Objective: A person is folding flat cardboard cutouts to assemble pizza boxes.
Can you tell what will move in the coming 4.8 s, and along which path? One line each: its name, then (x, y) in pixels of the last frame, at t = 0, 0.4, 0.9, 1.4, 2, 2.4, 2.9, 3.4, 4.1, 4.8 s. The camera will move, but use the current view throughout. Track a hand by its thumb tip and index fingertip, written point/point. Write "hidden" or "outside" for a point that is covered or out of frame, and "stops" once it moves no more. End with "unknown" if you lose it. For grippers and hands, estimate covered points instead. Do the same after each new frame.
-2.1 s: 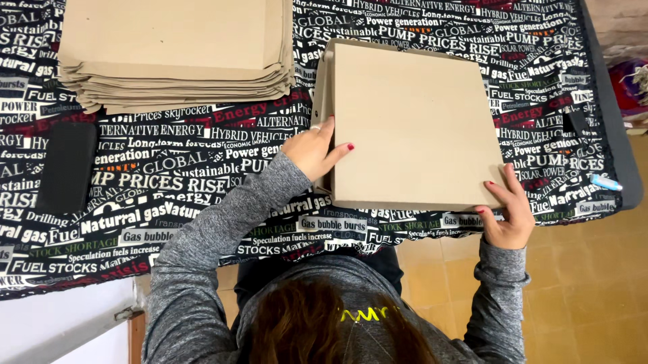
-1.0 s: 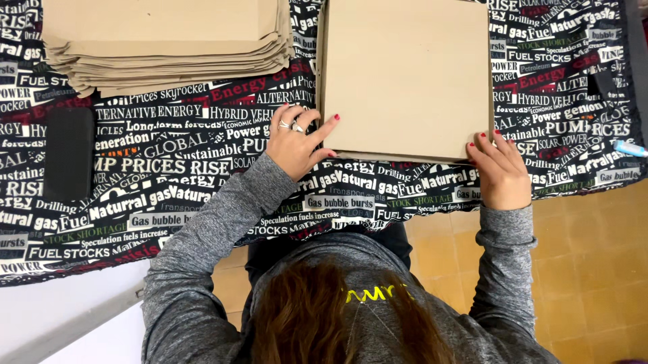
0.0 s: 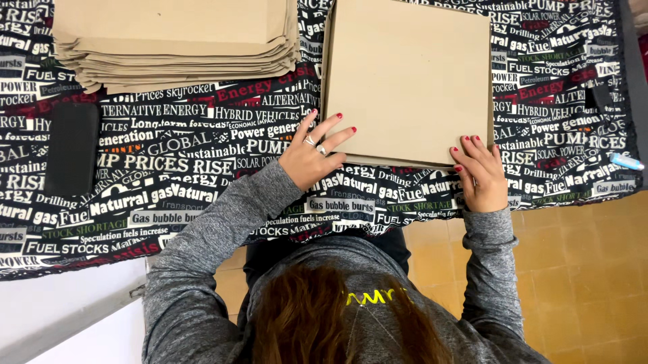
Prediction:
closed cardboard pizza box: (409, 83) (408, 82) (407, 82) (404, 77) (453, 77) outside outside outside outside outside
cardboard pizza box base: (174, 18) (174, 18) (174, 18) (174, 18) (174, 18) (174, 18) (174, 18) (174, 18) (174, 18) (174, 2)
left hand: (350, 159)/(343, 155) (333, 163)/(338, 158) (344, 164)/(342, 155) (346, 158)/(323, 103) (354, 166)/(348, 124) (357, 165)/(352, 128) (358, 167)/(363, 140) (357, 169)/(365, 145) (363, 172)/(374, 156) (362, 169)/(370, 152)
right hand: (454, 164)/(451, 149) (451, 165)/(450, 152) (347, 151)/(342, 134) (458, 136)/(479, 113) (499, 151)/(492, 143) (529, 77)/(597, 56) (449, 19)/outside (457, 12)/outside (275, 39)/(260, 27) outside

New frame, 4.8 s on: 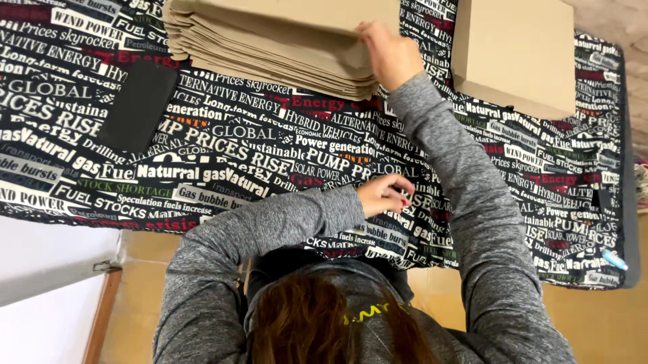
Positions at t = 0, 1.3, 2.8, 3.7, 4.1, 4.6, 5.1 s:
cardboard pizza box base: (289, 10) (373, 176) (384, 149) (367, 164) (369, 162) (367, 166) (365, 171)
left hand: (402, 205)/(413, 191) (314, 108)/(305, 66) (294, 68)/(324, 71) (299, 118)/(296, 72) (299, 118)/(297, 72) (305, 118)/(303, 77) (306, 121)/(303, 75)
right hand: (367, 33)/(362, 31) (459, 123)/(465, 120) (486, 133)/(479, 137) (451, 108)/(457, 97) (470, 113)/(471, 104) (463, 114)/(452, 104) (469, 115)/(456, 122)

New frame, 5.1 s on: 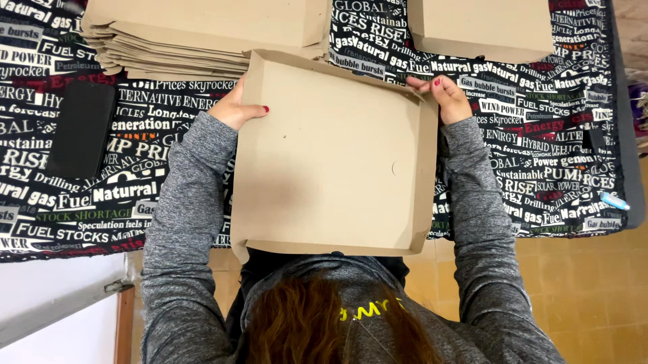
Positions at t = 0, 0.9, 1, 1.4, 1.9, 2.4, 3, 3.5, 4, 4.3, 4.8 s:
cardboard pizza box base: (334, 157) (344, 132) (343, 121) (318, 160) (338, 173) (333, 175) (354, 122) (332, 166) (337, 168) (334, 167) (338, 159)
left hand: (268, 115)/(256, 66) (223, 66)/(266, 58) (190, 57)/(258, 50) (253, 89)/(230, 51) (260, 91)/(259, 76) (260, 90)/(261, 75) (240, 92)/(263, 65) (257, 102)/(266, 71) (259, 103)/(267, 74) (259, 103)/(267, 73) (252, 96)/(262, 66)
right hand: (435, 77)/(424, 88) (450, 97)/(445, 106) (457, 109)/(453, 111) (427, 158)/(418, 155) (427, 79)/(415, 83) (409, 92)/(396, 83) (475, 131)/(462, 123) (429, 118)/(429, 106) (424, 92)/(412, 82) (412, 98)/(402, 81) (417, 113)/(421, 89)

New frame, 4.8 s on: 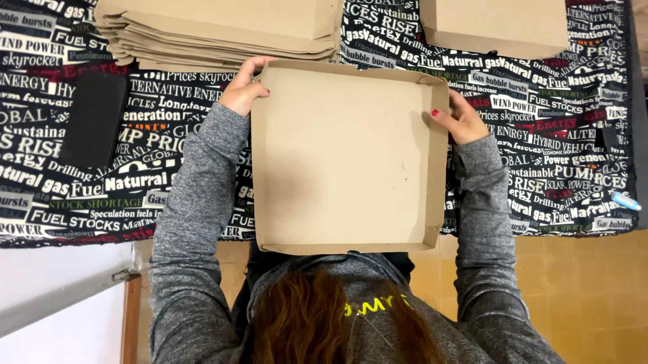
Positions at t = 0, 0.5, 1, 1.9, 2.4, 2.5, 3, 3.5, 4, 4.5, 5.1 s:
cardboard pizza box base: (348, 157) (344, 152) (430, 151) (497, 123) (493, 125) (491, 124) (537, 66) (511, 16) stops
cardboard pizza box lid: (218, 10) (218, 10) (218, 10) outside (233, 10) (241, 18) (238, 29) (291, 68) (337, 133) (333, 162) (353, 178)
left hand: (264, 92)/(275, 61) (256, 67)/(268, 49) (285, 70)/(290, 60) (309, 0)/(308, 7) (276, 80)/(274, 89) (278, 96)/(276, 103) (285, 115)/(286, 119) (351, 162)/(351, 164) (348, 209)/(359, 192) (272, 75)/(250, 34) (280, 78)/(286, 77)
right hand: (430, 112)/(435, 87) (430, 138)/(432, 108) (500, 193)/(504, 169) (572, 170)/(576, 156) (553, 186)/(557, 182) (553, 186)/(552, 183) (597, 138)/(594, 138) (531, 70)/(537, 59) (427, 116)/(445, 68) (431, 113)/(436, 87) (443, 89)/(420, 84)

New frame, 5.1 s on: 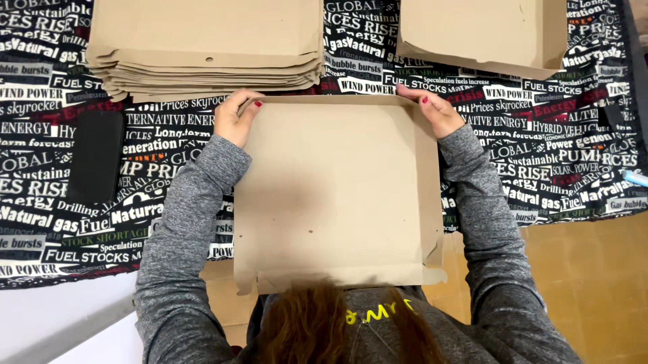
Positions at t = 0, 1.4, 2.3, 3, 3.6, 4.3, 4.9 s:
cardboard pizza box lid: (338, 192) (306, 182) (319, 185) (316, 194) (333, 149) (327, 185) (325, 186)
left hand: (261, 99)/(267, 97) (230, 101)/(219, 76) (238, 102)/(237, 91) (247, 104)/(243, 89) (165, 143)/(224, 87) (249, 115)/(249, 107) (247, 112)/(245, 108)
right hand: (422, 92)/(400, 89) (402, 122)/(411, 85) (408, 87)/(401, 83) (396, 118)/(388, 108) (448, 148)/(449, 134) (387, 88)/(386, 81) (398, 89)/(398, 80)

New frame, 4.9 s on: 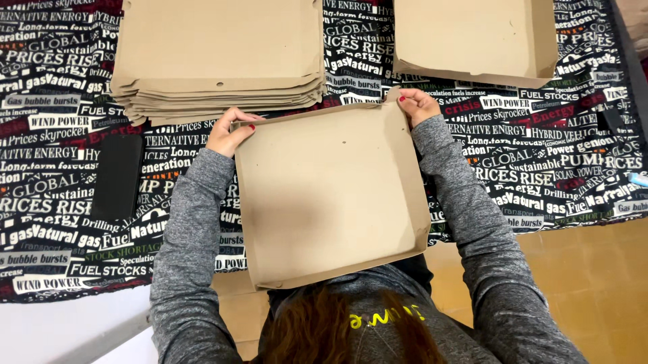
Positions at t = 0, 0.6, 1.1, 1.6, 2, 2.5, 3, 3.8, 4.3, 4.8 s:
cardboard pizza box base: (473, 25) (473, 25) (473, 25) (473, 25) (473, 25) (473, 25) (474, 25) (455, 169) (387, 129) (387, 129)
cardboard pizza box lid: (332, 194) (326, 198) (338, 178) (330, 158) (332, 161) (327, 160) (295, 115) (313, 115) (467, 175) (415, 198)
left hand: (255, 126)/(253, 122) (250, 128)/(252, 120) (215, 114)/(250, 101) (230, 122)/(228, 92) (238, 122)/(232, 95) (228, 116)/(228, 88) (174, 103)/(181, 87) (169, 98)/(168, 84) (326, 174)/(338, 131) (318, 218)/(337, 213)
right hand: (399, 98)/(399, 90) (384, 104)/(377, 96) (422, 114)/(420, 111) (425, 199)/(426, 197) (400, 116)/(406, 86) (420, 118)/(417, 95) (459, 69)/(460, 71) (408, 238)/(405, 231) (585, 138)/(512, 129) (496, 139)/(490, 122)

